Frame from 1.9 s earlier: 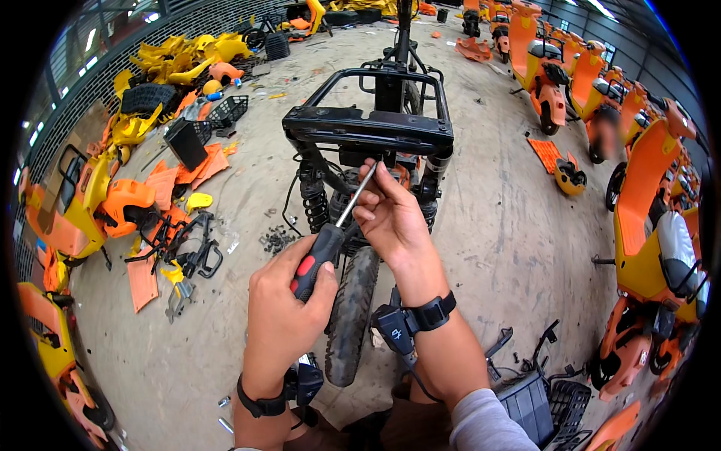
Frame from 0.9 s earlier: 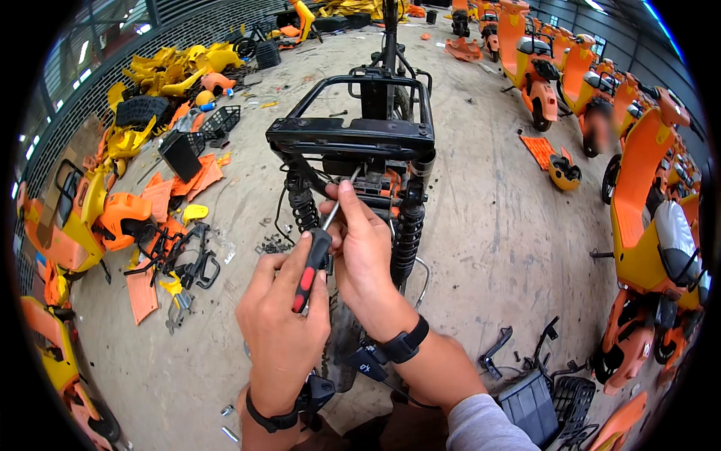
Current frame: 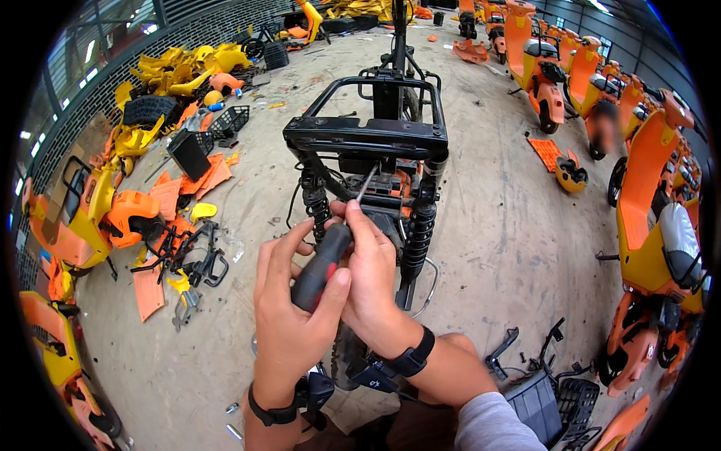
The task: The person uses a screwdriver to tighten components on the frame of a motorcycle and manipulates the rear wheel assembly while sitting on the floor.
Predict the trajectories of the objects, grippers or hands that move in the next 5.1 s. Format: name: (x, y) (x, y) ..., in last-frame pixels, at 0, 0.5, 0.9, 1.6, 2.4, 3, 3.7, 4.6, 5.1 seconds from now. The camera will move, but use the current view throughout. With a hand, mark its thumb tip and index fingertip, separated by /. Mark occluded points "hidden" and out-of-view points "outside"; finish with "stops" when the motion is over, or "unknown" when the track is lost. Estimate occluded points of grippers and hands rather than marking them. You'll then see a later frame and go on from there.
black and red screwdriver: (337, 237) (338, 237) (341, 240) (358, 242) (353, 241) (347, 239) (344, 240) (350, 241) (357, 241)
left hand: (333, 275)/(309, 227) (333, 282)/(313, 223) (334, 285)/(302, 228) (366, 310)/(344, 242) (355, 299)/(317, 245) (349, 291)/(316, 240) (342, 289)/(316, 232) (357, 290)/(330, 240) (358, 298)/(347, 245)

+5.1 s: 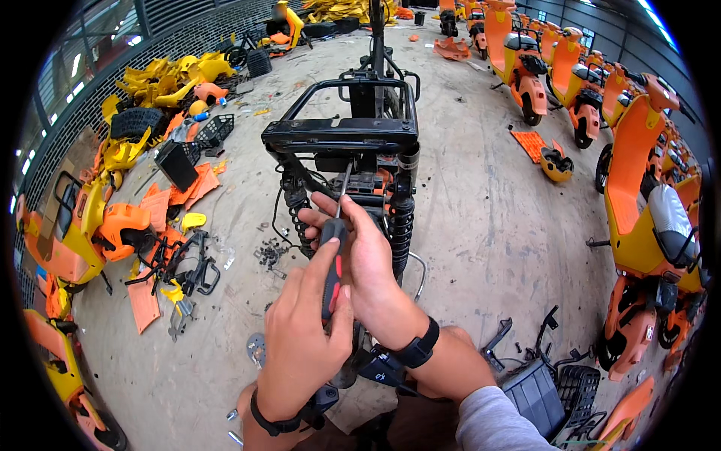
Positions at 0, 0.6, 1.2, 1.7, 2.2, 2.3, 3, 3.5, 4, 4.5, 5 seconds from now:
black and red screwdriver: (335, 236) (327, 232) (325, 233) (329, 231) (326, 232) (326, 236) (328, 234) (330, 234) (314, 231) (327, 236) (326, 235)
left hand: (338, 290)/(323, 238) (334, 288)/(311, 238) (325, 279)/(300, 232) (336, 280)/(298, 226) (331, 277)/(295, 223) (331, 275)/(297, 216) (336, 279)/(304, 216) (332, 285)/(301, 213) (314, 273)/(299, 223) (335, 289)/(309, 230) (335, 275)/(310, 231)

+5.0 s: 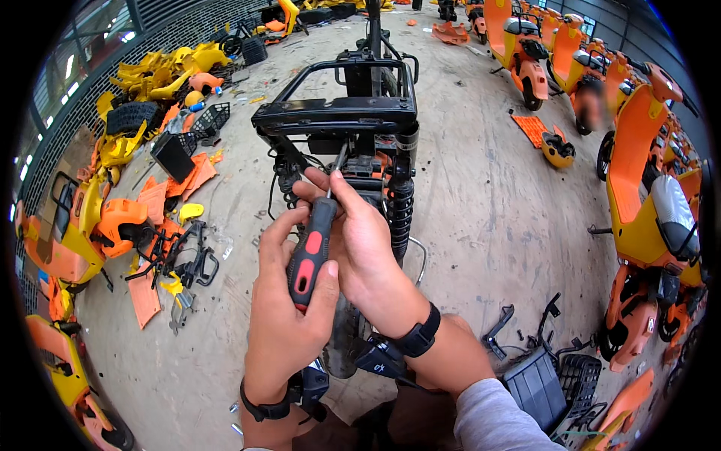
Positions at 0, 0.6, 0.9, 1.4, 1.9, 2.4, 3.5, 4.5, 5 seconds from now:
black and red screwdriver: (321, 220) (321, 223) (321, 215) (326, 216) (318, 216) (291, 233) (493, 284) hidden hidden
left hand: (331, 263)/(304, 216) (320, 269)/(303, 208) (324, 268)/(290, 213) (334, 264)/(305, 210) (325, 263)/(301, 215) (291, 271)/(271, 217) (275, 327)/(275, 314) (356, 348)/(331, 332) (318, 357)/(319, 358)
right hand: (340, 173)/(308, 175) (340, 175)/(308, 177) (342, 171)/(310, 174) (348, 170)/(316, 174) (343, 173)/(311, 176) (321, 179)/(292, 186) (489, 285)/(489, 282) (465, 348)/(473, 346) (484, 350)/(491, 347)

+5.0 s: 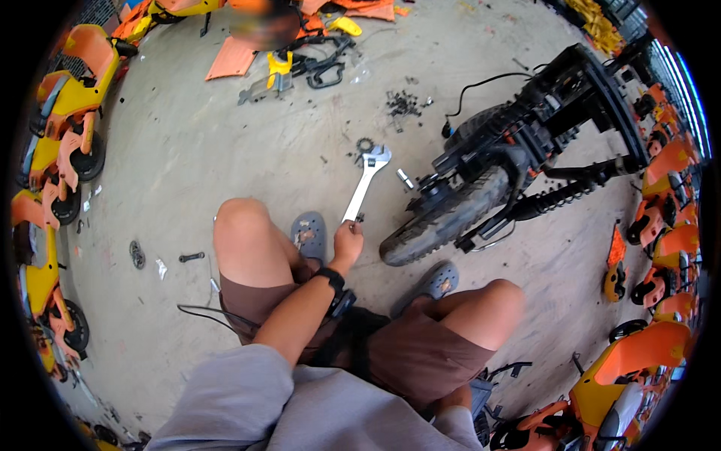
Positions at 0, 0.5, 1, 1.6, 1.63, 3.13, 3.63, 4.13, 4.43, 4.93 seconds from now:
long chrome socket: (357, 230) (357, 230) (364, 207) (410, 216) (408, 220) (297, 183) stops
small dark socket adapter with bit: (359, 219) (359, 219) (371, 196) (436, 218) (447, 221) (438, 192) (465, 223) (464, 222) (458, 213) (469, 204)
left hand: (364, 225)/(361, 227) (359, 242)/(352, 235) (363, 213)/(359, 208) (410, 228)/(418, 204) (409, 228)/(416, 205) (434, 203)/(444, 183) (450, 229)/(457, 203) (457, 232)/(449, 214) (450, 183)/(441, 222) (454, 178)/(452, 216)
right hand: (457, 344)/(461, 347) (497, 362)/(503, 361) (544, 291)/(544, 265) (456, 197)/(443, 206) (459, 198)/(445, 207) (483, 192)/(459, 212) (480, 201)/(465, 228) (483, 209)/(464, 226) (462, 223)/(466, 207) (481, 203)/(472, 195)

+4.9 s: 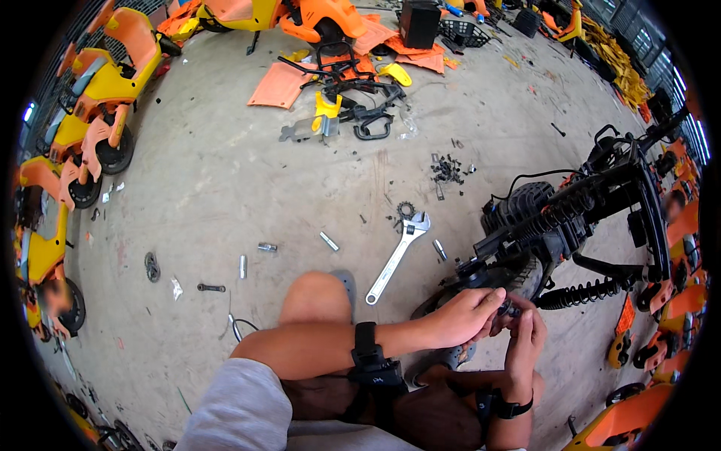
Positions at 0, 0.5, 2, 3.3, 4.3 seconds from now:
small dark socket adapter with bit: (508, 308) (499, 310) (452, 312) (456, 301) (450, 285)
left hand: (502, 288)/(492, 319) (492, 292)/(482, 320) (448, 293)/(433, 314) (448, 273)/(426, 298) (446, 271)/(431, 296)
right hand: (519, 308)/(511, 297) (512, 309)/(506, 294) (470, 320)/(476, 287) (462, 321)/(471, 300) (471, 298)/(463, 283)

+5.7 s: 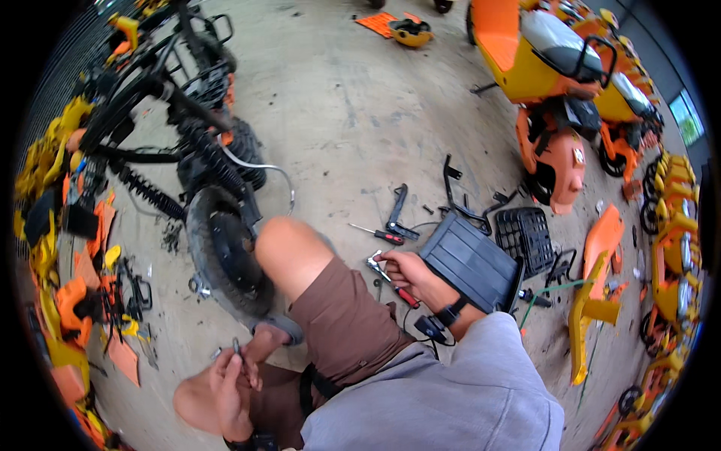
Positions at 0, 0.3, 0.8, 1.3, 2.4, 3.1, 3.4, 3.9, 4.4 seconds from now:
small dark socket adapter with bit: (237, 347) (241, 334) (249, 313) hidden hidden hidden hidden hidden hidden
red-handled ratchet wrench: (393, 283) hidden hidden hidden hidden (364, 261) (364, 261) (364, 261) hidden
left hand: (233, 355)/(243, 353) (236, 323)/(246, 314) (246, 321)/(243, 306) (239, 296)/(204, 299) (233, 289)/(209, 282) (216, 276)/(198, 268) (220, 270)/(200, 263) (222, 266)/(202, 258) (210, 269)/(199, 252)
right hand: (384, 255)/(377, 262) (293, 301)/(282, 305) (257, 304)/(258, 316) (274, 222)/(268, 232) (275, 296)/(263, 312) (288, 281)/(291, 301) (235, 167)/(245, 168) (222, 197)/(236, 187) (219, 204)/(224, 173)

